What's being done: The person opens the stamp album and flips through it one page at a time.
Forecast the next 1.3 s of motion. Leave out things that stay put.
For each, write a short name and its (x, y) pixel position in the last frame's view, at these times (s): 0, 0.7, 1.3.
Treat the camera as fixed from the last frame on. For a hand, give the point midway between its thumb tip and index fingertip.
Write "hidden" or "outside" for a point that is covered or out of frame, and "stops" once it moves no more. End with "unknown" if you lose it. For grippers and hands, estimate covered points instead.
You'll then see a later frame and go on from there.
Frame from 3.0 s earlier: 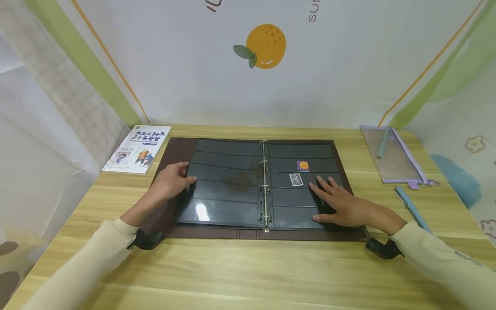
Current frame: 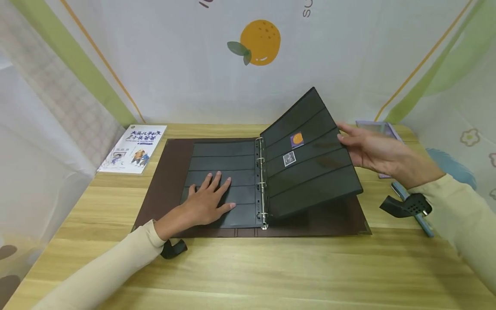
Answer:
black album page with two stamps: (308, 158) (294, 150) hidden
left hand: (231, 191) (297, 165) unknown
right hand: (335, 126) (311, 114) unknown

